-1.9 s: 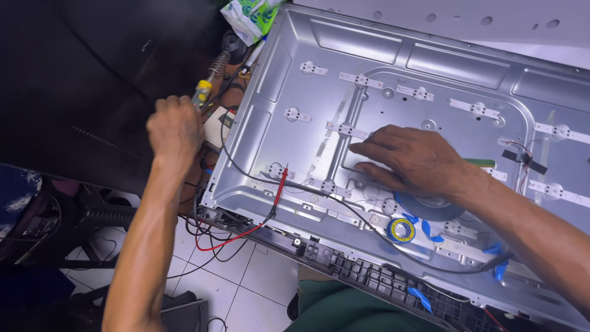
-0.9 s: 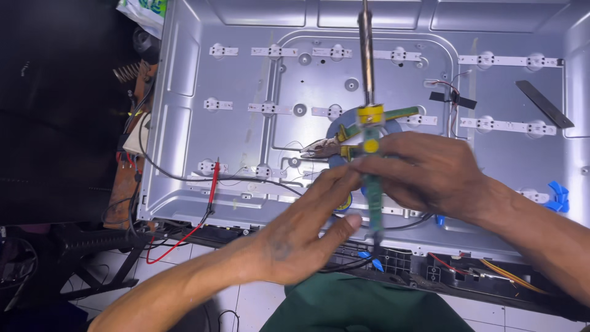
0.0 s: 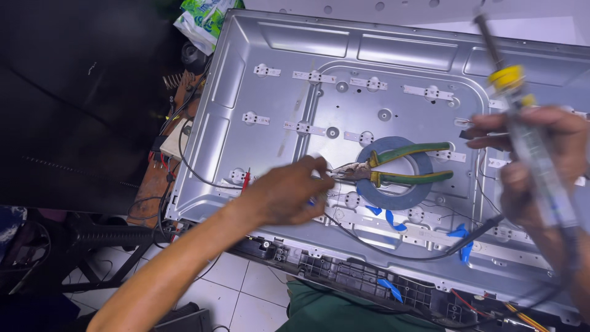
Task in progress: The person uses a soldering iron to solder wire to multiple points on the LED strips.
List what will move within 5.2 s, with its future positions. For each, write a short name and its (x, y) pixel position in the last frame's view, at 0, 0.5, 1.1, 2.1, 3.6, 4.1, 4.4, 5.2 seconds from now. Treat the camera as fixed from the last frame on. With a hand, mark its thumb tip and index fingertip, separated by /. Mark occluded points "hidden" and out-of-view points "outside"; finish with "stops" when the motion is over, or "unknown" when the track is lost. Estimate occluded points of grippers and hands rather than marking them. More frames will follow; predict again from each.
soldering iron with yellow collar and green handle: (512, 92) (377, 129) (316, 156) (296, 155) stops
blue and yellow solder wire spool: (303, 182) (239, 146) hidden (240, 162) stops
left hand: (324, 203)/(331, 190) (244, 150)/(244, 129) (249, 140)/(249, 134) (243, 131)/(248, 128) (244, 125)/(249, 122) stops
right hand: (509, 163)/(528, 121) (374, 179)/(376, 152) (327, 190)/(323, 182) (311, 182)/(302, 165) (314, 186)/(300, 174) (317, 189)/(303, 176) stops

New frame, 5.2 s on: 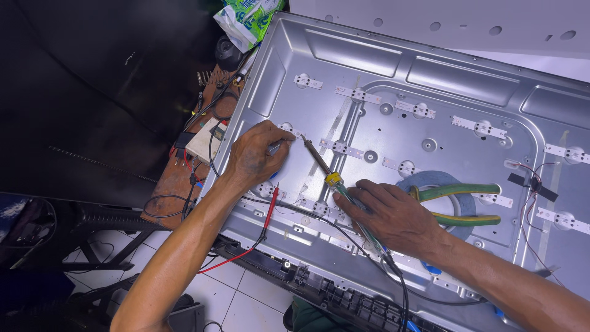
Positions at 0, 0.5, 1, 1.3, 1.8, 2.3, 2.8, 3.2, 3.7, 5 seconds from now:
soldering iron with yellow collar and green handle: (335, 182) (334, 182) (334, 182) (335, 181) (335, 181) (349, 185) (351, 196) (348, 195) stops
blue and yellow solder wire spool: (272, 174) (273, 174) (273, 173) (273, 173) (278, 167) (283, 161) (288, 155) (287, 154) (292, 153) (294, 149)
left hand: (285, 141)/(291, 140) (286, 139)/(291, 137) (287, 139)/(292, 137) (286, 139)/(288, 137) (286, 144)/(288, 138) (284, 143)/(290, 139) (298, 149)/(309, 144) (300, 149)/(310, 142) (303, 146)/(314, 140) (307, 145)/(313, 138)
right hand: (354, 218)/(339, 200) (354, 218)/(339, 200) (356, 218)/(342, 201) (356, 216)/(342, 200) (357, 216)/(341, 200) (362, 221)/(351, 203) (361, 233)/(354, 211) (357, 232)/(349, 211) stops

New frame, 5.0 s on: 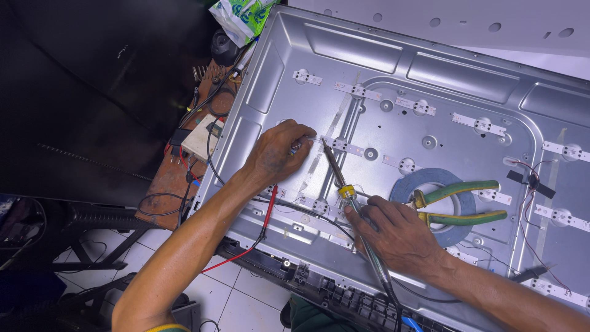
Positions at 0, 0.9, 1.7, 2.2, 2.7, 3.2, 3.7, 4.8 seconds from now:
soldering iron with yellow collar and green handle: (348, 194) (347, 194) (347, 194) (356, 196) (411, 157) (418, 182) (404, 206) (400, 205)
blue and yellow solder wire spool: (294, 147) (293, 147) (287, 150) (288, 165) (304, 167) (334, 181) stops
left hand: (308, 142)/(313, 136) (301, 146)/(311, 137) (294, 151)/(298, 146) (292, 145)/(293, 143) (312, 147)/(315, 146) (339, 158)/(343, 156) stops
right hand: (355, 230)/(349, 210) (354, 232)/(348, 210) (354, 231)/(349, 210) (363, 234)/(362, 213) (410, 198)/(415, 170) (423, 222)/(429, 200) (415, 239)/(411, 223) (411, 235)/(407, 221)

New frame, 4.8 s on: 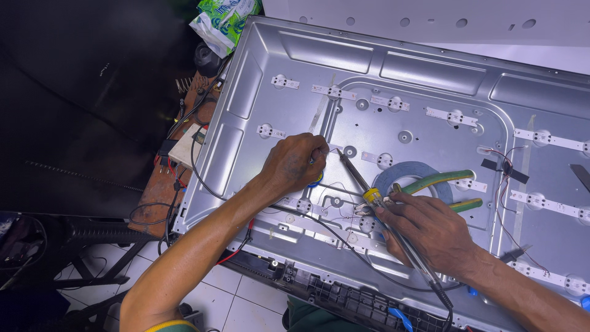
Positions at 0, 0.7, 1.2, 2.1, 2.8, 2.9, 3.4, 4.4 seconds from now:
soldering iron with yellow collar and green handle: (373, 197) (374, 197) (374, 196) (372, 200) (388, 241) (393, 246) (393, 246) (372, 206)
pliers with green and yellow handles: (415, 198) (415, 198) (415, 198) (415, 198) (416, 194) (418, 198) (415, 195) (391, 95)
blue-grey ring magnet: (412, 198) (412, 198) (412, 198) (412, 198) (419, 195) (414, 199) (414, 195) (387, 105)
left hand: (317, 157)/(321, 158) (320, 155)/(327, 155) (321, 153)/(326, 156) (342, 151)/(336, 146) (433, 195)/(442, 170) (431, 191)/(446, 166) (436, 219)/(436, 163) (420, 104)/(394, 28)
right hand: (385, 226)/(380, 212) (380, 228)/(379, 213) (386, 224)/(383, 209) (382, 230)/(378, 213) (377, 237)/(375, 216) stops

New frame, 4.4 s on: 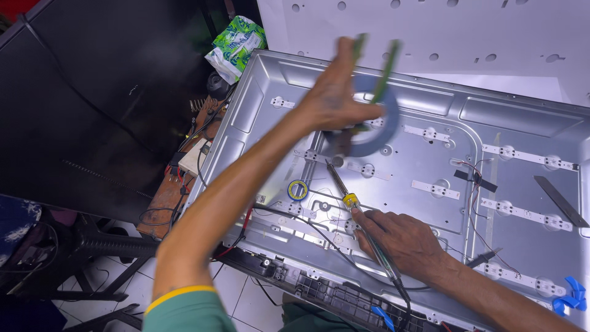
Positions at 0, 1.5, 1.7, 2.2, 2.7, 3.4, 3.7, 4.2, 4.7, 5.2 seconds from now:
soldering iron with yellow collar and green handle: (352, 202) (356, 199) (357, 198) (358, 199) (357, 197) (356, 198) (361, 196) (380, 185) (389, 169) (390, 167)
blue and yellow solder wire spool: (298, 190) (298, 190) (298, 190) (300, 183) (304, 180) (302, 182) (302, 183) (303, 178) (304, 172) (304, 173)
pliers with green and yellow handles: (362, 106) (250, 157) (255, 146) (245, 157) stops
blue-grey ring magnet: (360, 115) (247, 157) stops
left hand: (384, 112)/(362, 55) (262, 154)/(243, 104) (272, 147)/(258, 103) (306, 179)/(304, 177) (307, 163)/(306, 165) (309, 163)/(312, 166) (303, 164)/(308, 167) (305, 169)/(310, 169) (313, 170)/(313, 170) (315, 174)/(315, 171)
right hand: (357, 231)/(355, 213) (363, 228)/(363, 212) (365, 229)/(363, 211) (367, 226)/(362, 211) (365, 225)/(360, 208) (366, 225)/(364, 207) (373, 230)/(375, 208) (400, 226)/(388, 209) (401, 202)/(412, 175) (399, 198)/(403, 171)

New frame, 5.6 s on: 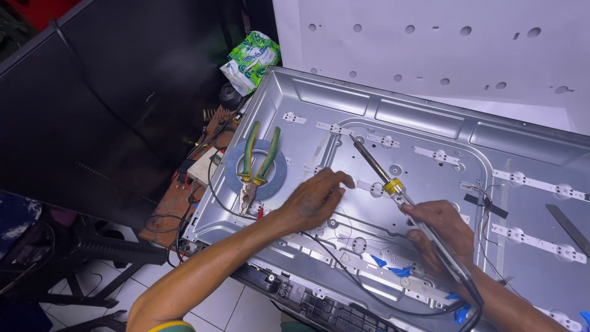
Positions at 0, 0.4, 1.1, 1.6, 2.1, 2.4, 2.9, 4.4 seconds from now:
soldering iron with yellow collar and green handle: (395, 188) (372, 187) (402, 192) (417, 227) (415, 234) (411, 235) (394, 235) (390, 232)
blue and yellow solder wire spool: (329, 208) (346, 233) hidden hidden hidden hidden (343, 186) hidden
left hand: (339, 190)/(351, 187) (364, 208)/(374, 204) (349, 207)/(361, 205) (339, 197)/(345, 189) (341, 188)/(343, 186) (348, 189)/(350, 187) (351, 184)/(355, 179) (354, 186)/(360, 168)
right hand: (408, 233)/(408, 212) (385, 220)/(381, 200) (410, 227)/(409, 208) (432, 264)/(423, 247) (422, 277)/(424, 253) (422, 275)/(420, 250) (405, 275)/(400, 250) (400, 271)/(393, 245)

